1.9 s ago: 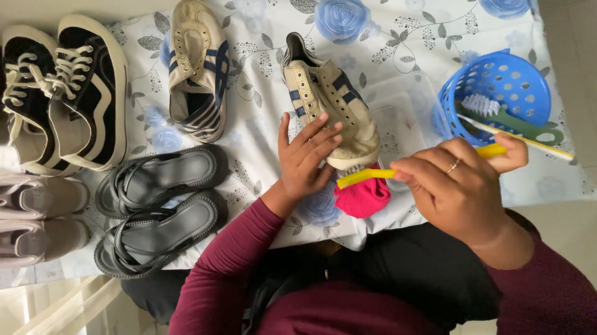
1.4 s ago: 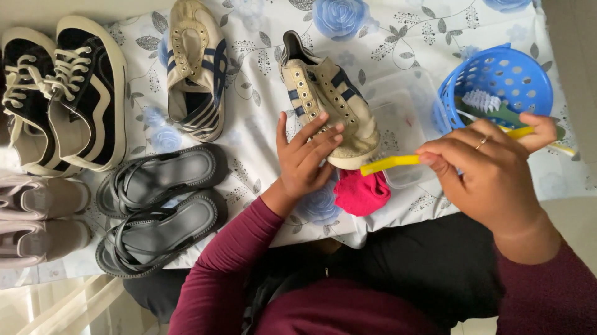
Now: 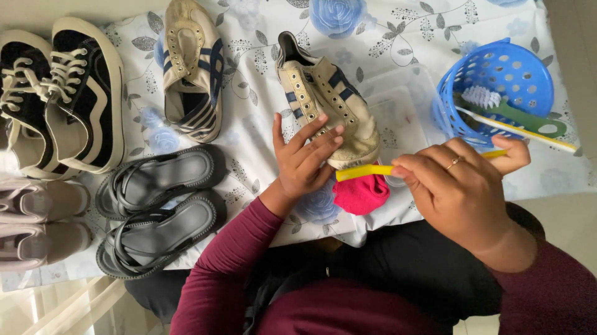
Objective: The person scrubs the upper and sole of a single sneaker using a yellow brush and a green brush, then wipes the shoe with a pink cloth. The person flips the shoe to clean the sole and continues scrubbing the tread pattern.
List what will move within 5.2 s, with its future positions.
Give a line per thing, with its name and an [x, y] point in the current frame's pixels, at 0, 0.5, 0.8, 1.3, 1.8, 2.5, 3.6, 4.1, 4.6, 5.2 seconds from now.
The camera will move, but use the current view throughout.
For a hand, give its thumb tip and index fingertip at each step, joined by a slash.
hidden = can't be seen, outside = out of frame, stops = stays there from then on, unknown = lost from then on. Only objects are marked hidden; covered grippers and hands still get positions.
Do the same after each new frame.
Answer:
yellow brush: [424, 165] [441, 162] [440, 160] [427, 169] [448, 142] [433, 142] [438, 159] [427, 172] [437, 166] [432, 167]
left hand: [325, 151]/[340, 140] [326, 150]/[342, 139] [325, 151]/[341, 139] [326, 151]/[342, 140] [325, 150]/[341, 139] [326, 151]/[342, 140] [335, 164]/[343, 137] [337, 167]/[344, 137] stops
right hand: [403, 157]/[401, 169] [416, 151]/[415, 165] [420, 149]/[414, 165] [402, 164]/[404, 177] [426, 139]/[427, 150] [410, 143]/[414, 147] [411, 156]/[414, 157] [396, 172]/[401, 171] [400, 168]/[406, 164] [401, 165]/[402, 167]

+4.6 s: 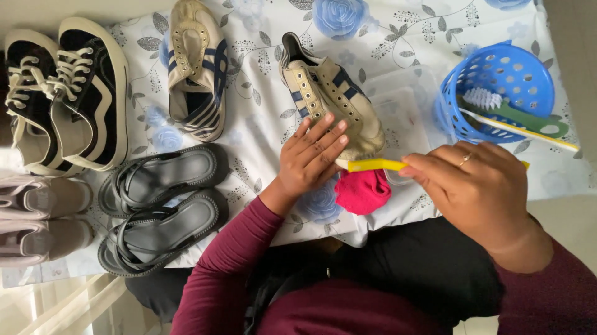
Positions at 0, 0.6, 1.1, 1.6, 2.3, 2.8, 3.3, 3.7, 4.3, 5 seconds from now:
yellow brush: [438, 166] [434, 167] [446, 166] [425, 145] [430, 124] [418, 141] [431, 139] [419, 147] [419, 147] [402, 158]
left hand: [340, 166]/[347, 136] [340, 169]/[346, 135] [339, 166]/[346, 137] [333, 162]/[341, 133] [330, 162]/[333, 137] [332, 162]/[333, 137] [332, 162]/[336, 137] stops
right hand: [403, 167]/[409, 163] [403, 165]/[405, 166] [415, 171]/[418, 167] [409, 148]/[412, 154] [416, 123]/[414, 135] [400, 139]/[401, 148] [407, 137]/[409, 141] [396, 140]/[400, 150] [396, 141]/[402, 151] [389, 144]/[387, 166]

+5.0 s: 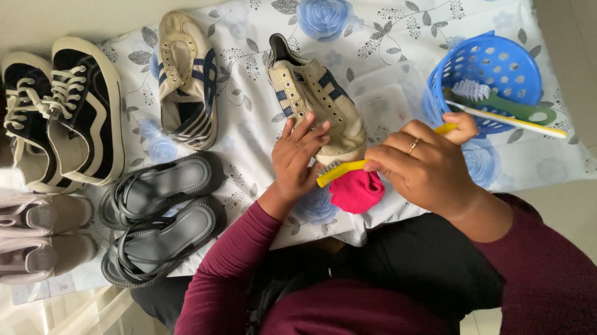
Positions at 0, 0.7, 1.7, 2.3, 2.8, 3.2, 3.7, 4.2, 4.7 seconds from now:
yellow brush: [388, 155] [381, 155] [412, 143] [408, 140] [445, 124] [421, 151] [421, 145] stops
pink cloth: [356, 192] [356, 192] [356, 192] [356, 192] [356, 192] [356, 192] [356, 192] [345, 189] [332, 182]
left hand: [321, 160]/[327, 139] [326, 165]/[327, 135] [321, 161]/[321, 138] [321, 160]/[320, 138] [328, 162]/[329, 140] [334, 164]/[330, 137] stops
right hand: [375, 142]/[375, 164] [388, 134]/[393, 146] [387, 140]/[393, 146] [386, 139]/[392, 148] [436, 117]/[429, 118] [418, 148]/[414, 150] [360, 180]/[364, 164] [354, 174]/[347, 174] [354, 190]/[333, 187]

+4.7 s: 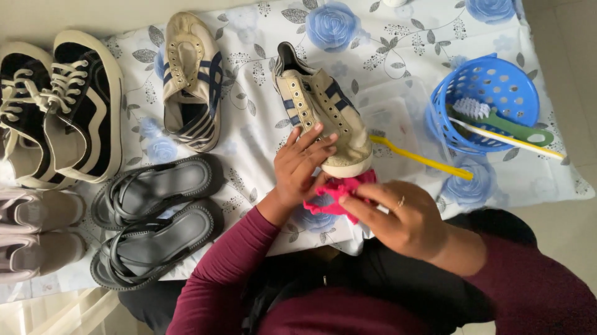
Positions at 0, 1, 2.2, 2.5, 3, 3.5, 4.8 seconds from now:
beige sneaker with navy stripes: [324, 112] [318, 112] [314, 109] [311, 108] [313, 154] [309, 149] [305, 143]
pink cloth: [341, 195] [346, 189] [355, 184] stops
left hand: [338, 176]/[336, 149] [334, 177]/[335, 151] [325, 172]/[318, 144] [323, 163]/[309, 125] [275, 87]/[288, 90] [302, 107]/[275, 77] [366, 174]/[359, 130]
right hand: [360, 203]/[339, 198] [354, 173]/[345, 168] [353, 164]/[368, 142] [347, 143]/[341, 115] [319, 100]/[323, 87] [313, 155]/[320, 115] [384, 184]/[364, 160]

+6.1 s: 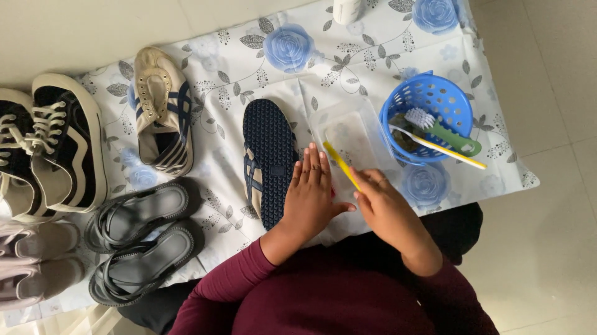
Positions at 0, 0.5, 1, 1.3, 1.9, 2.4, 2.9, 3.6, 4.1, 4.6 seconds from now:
yellow brush: [353, 177] [421, 158] [432, 144] [409, 141] stops
green brush with white bristles: [443, 133] [443, 133] [443, 133] [444, 125] [451, 123] [422, 127] [357, 161] [354, 169] [354, 170] [302, 206]
left hand: [357, 208]/[322, 154] [380, 196]/[348, 137] [410, 185]/[410, 141] [404, 185]/[406, 141] [406, 184]/[406, 141] [394, 181]/[379, 132] [348, 202]/[319, 157] [340, 203]/[317, 157] [327, 191]/[319, 157] [282, 163]/[284, 143]
right hand: [357, 195]/[346, 165] [431, 182]/[423, 154] [441, 144]/[433, 137] [455, 129]/[446, 131] [462, 125]/[460, 129] [444, 143]/[439, 124] [372, 175]/[367, 164] [359, 178]/[356, 169] [356, 179]/[356, 166] [305, 216]/[298, 200]

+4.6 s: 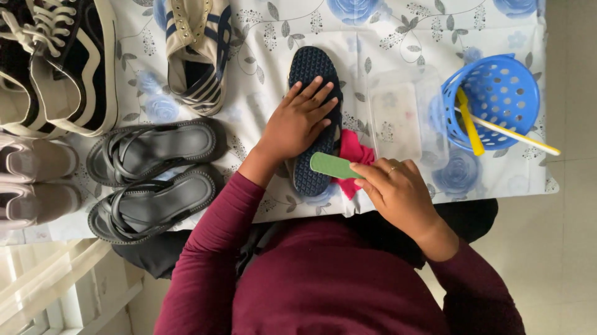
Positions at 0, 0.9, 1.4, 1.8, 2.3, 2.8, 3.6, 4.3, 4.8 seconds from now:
green brush with white bristles: [353, 170] [332, 174] [334, 178] [332, 177] [340, 187] [344, 190] [341, 193] [334, 186] [342, 177]
right hand: [357, 181]/[351, 163] [332, 180]/[334, 178] [333, 188]/[339, 185] [330, 187]/[336, 181] [337, 196]/[338, 185] [344, 199]/[340, 189] [341, 199]/[335, 190] [333, 191]/[331, 186] [344, 181]/[342, 183]

